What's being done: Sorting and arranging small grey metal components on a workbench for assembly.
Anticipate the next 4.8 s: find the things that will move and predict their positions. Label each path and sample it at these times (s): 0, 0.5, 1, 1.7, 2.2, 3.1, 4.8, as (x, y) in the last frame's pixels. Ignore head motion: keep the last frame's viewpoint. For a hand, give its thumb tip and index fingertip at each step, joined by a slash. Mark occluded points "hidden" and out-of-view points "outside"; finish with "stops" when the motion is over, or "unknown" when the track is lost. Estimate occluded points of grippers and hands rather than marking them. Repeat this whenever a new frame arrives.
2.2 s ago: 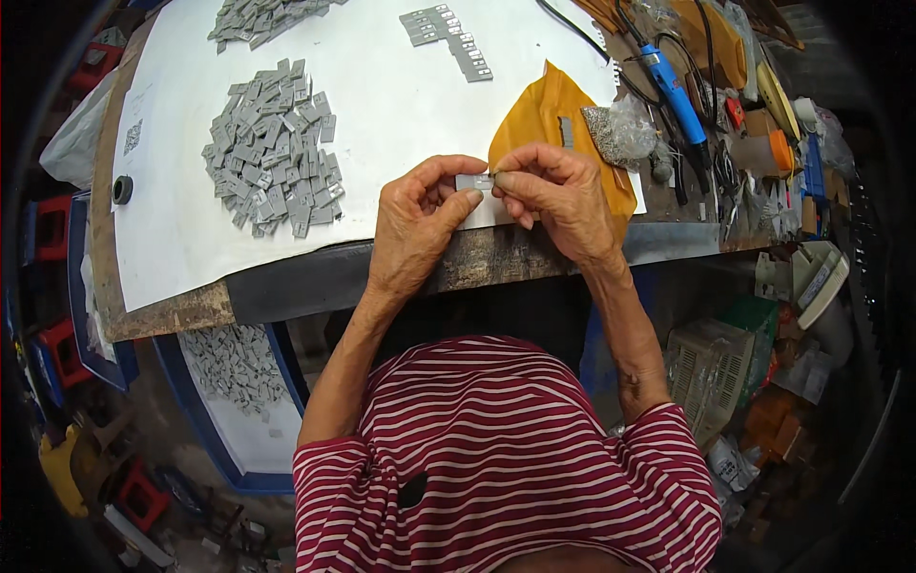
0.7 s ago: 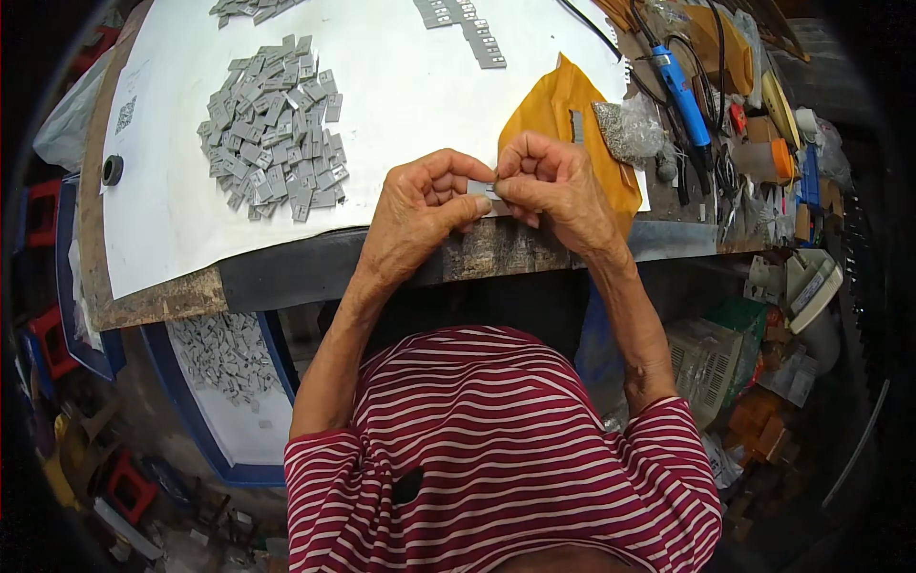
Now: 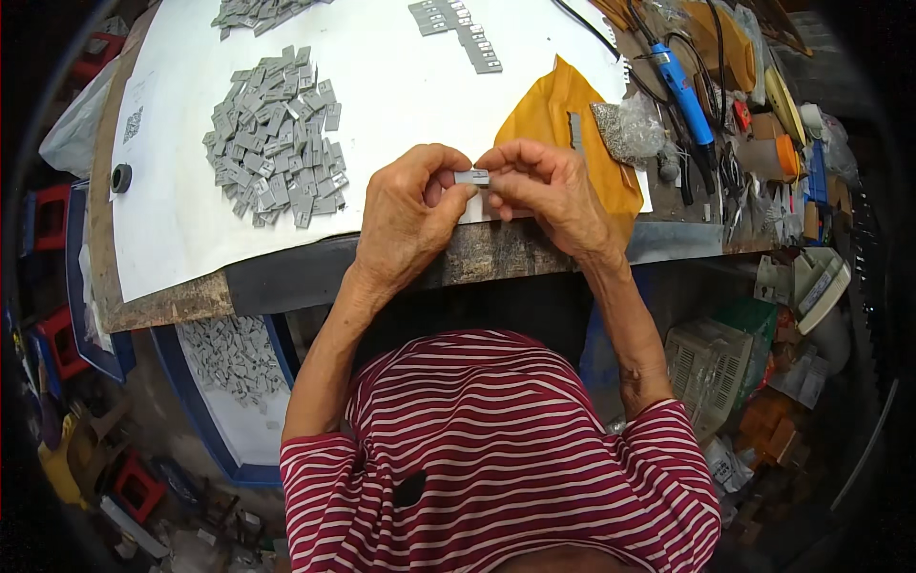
small grey metal plate: (472, 178) (467, 175) (435, 75) (434, 56) (435, 39) stops
left hand: (466, 190)/(462, 171) (458, 185)/(461, 165) (433, 85)/(426, 69) (428, 65)/(424, 54) (431, 46)/(425, 45) (341, 106)/(336, 96) (427, 139)/(427, 120)
right hand: (496, 178)/(483, 169) (484, 182)/(476, 166) (499, 186)/(491, 159) (516, 236)/(502, 212) (506, 247)/(492, 226) (502, 247)/(488, 233) (583, 115)/(581, 106)

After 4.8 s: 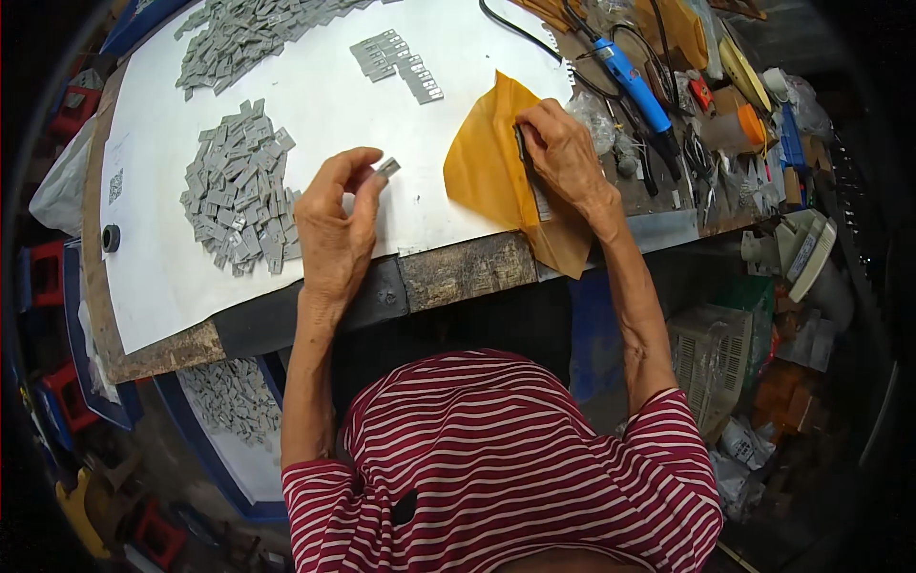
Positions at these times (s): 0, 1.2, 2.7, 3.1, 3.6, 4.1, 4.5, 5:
small grey metal plate: (385, 170) (414, 186) (426, 207) (423, 202) (426, 193) (387, 122) (389, 103) (386, 93)
left hand: (373, 178)/(372, 160) (410, 186)/(417, 176) (431, 212)/(442, 197) (427, 209)/(434, 192) (431, 205)/(426, 185) (389, 128)/(378, 121) (386, 108)/(375, 101) (384, 102)/(378, 97)
right hand: (529, 126)/(525, 118) (522, 133)/(522, 136) (452, 202)/(451, 192) (445, 198)/(446, 196) (445, 179)/(444, 181) (479, 160)/(465, 155) (515, 196)/(497, 189) (536, 207)/(522, 196)

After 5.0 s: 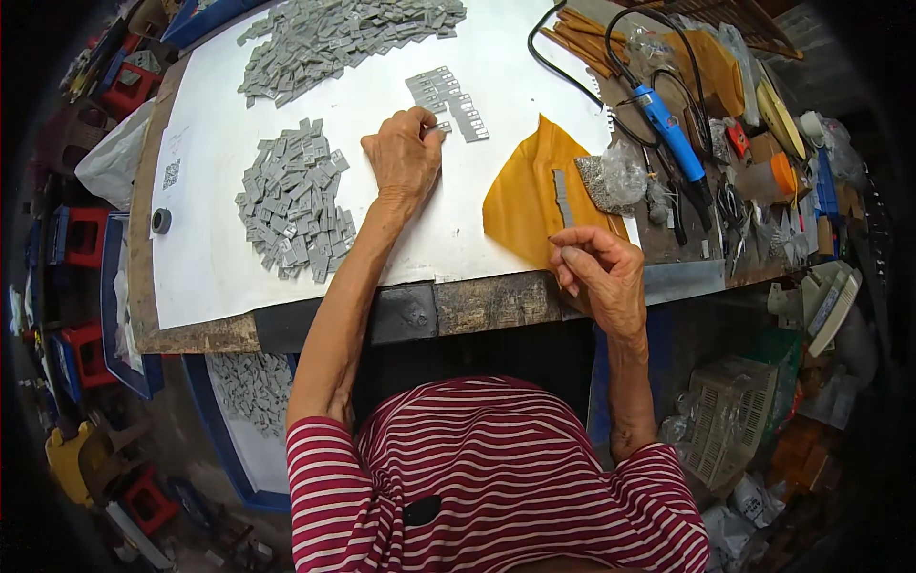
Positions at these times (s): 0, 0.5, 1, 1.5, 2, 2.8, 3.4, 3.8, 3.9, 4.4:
small grey metal plate: hidden hidden hidden hidden (401, 182) (464, 215) (465, 217) (470, 222) (471, 224) (477, 234)
left hand: (437, 134)/(432, 130) (435, 120)/(426, 117) (353, 154)/(349, 141) (339, 166)/(336, 153) (403, 184)/(405, 178) (455, 219)/(460, 203) (457, 219)/(462, 206) (463, 221)/(469, 213) (464, 221)/(470, 213) (470, 229)/(479, 220)
right hand: (567, 250)/(555, 239) (562, 258)/(552, 245) (559, 257)/(549, 246) (564, 255)/(552, 247) (590, 186)/(584, 177) (570, 171)/(568, 169) (570, 167)/(571, 163) (498, 223)/(491, 216) (494, 226)/(487, 216) (490, 232)/(492, 222)

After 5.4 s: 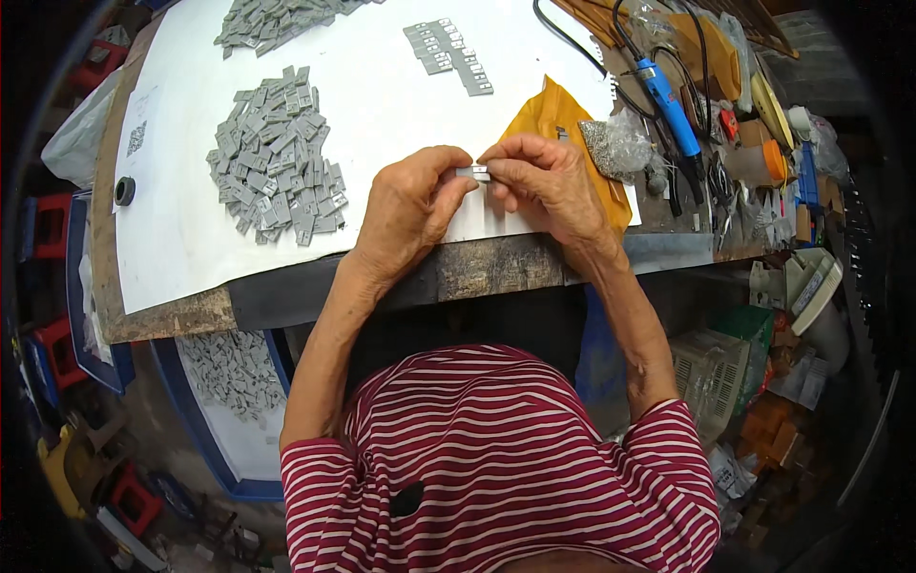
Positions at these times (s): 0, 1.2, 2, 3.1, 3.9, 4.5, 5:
small grey metal plate: (474, 173) (445, 82) stops
small grey metal plate: hidden hidden hidden hidden (389, 110) (445, 161) (446, 161)
left hand: (466, 181)/(464, 161) (441, 92)/(435, 84) (443, 85)/(436, 78) (295, 95)/(291, 89) (391, 108)/(382, 118) (453, 174)/(447, 164) (450, 170)/(448, 162)

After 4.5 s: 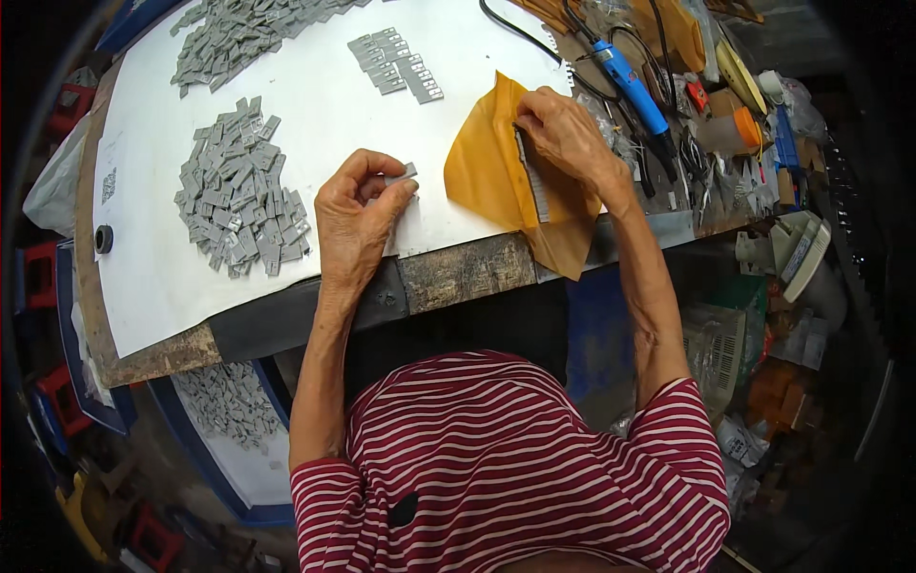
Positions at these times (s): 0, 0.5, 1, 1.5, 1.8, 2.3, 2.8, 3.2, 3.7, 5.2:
small grey metal plate: (401, 173) (401, 173) (399, 173) (399, 172) (398, 172) (399, 174) (406, 177) (405, 180) (405, 183) (426, 188)
right hand: (523, 115)/(529, 109) (515, 115)/(536, 113) (512, 118)/(530, 114) (518, 109)/(531, 110) (520, 105)/(532, 106) (515, 107)/(515, 114) (496, 129)/(497, 129) (491, 149)/(492, 147) (481, 169)/(476, 159) (449, 184)/(448, 171)

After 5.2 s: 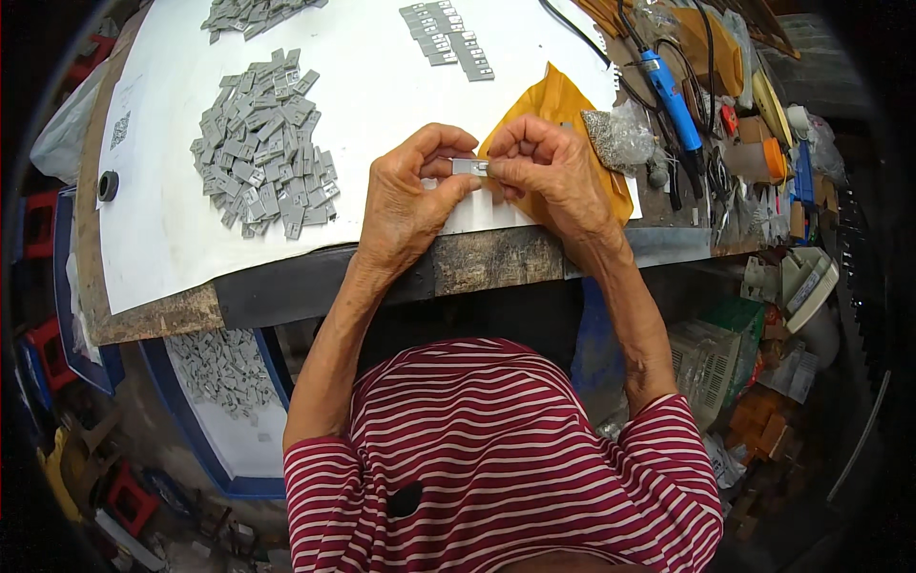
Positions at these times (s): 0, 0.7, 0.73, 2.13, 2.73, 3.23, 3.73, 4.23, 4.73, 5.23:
small grey metal plate: (469, 168) (470, 165) (469, 165) (459, 151) (469, 153) (431, 94) (437, 86) (437, 89) (442, 75) (448, 71)
left hand: (477, 180)/(473, 149) (474, 176)/(467, 159) (473, 177)/(466, 160) (466, 163)/(454, 147) (467, 165)/(465, 150) (437, 103)/(428, 91) (437, 94)/(430, 83) (436, 100)/(429, 86) (437, 85)/(433, 80) (441, 79)/(437, 77)
right hand: (493, 167)/(493, 154) (486, 163)/(482, 159) (485, 164)/(481, 160) (485, 159)/(472, 144) (488, 163)/(482, 146) (519, 150)/(511, 136) (541, 168)/(530, 151) (550, 172)/(538, 156) (546, 176)/(534, 157) (539, 166)/(528, 148)

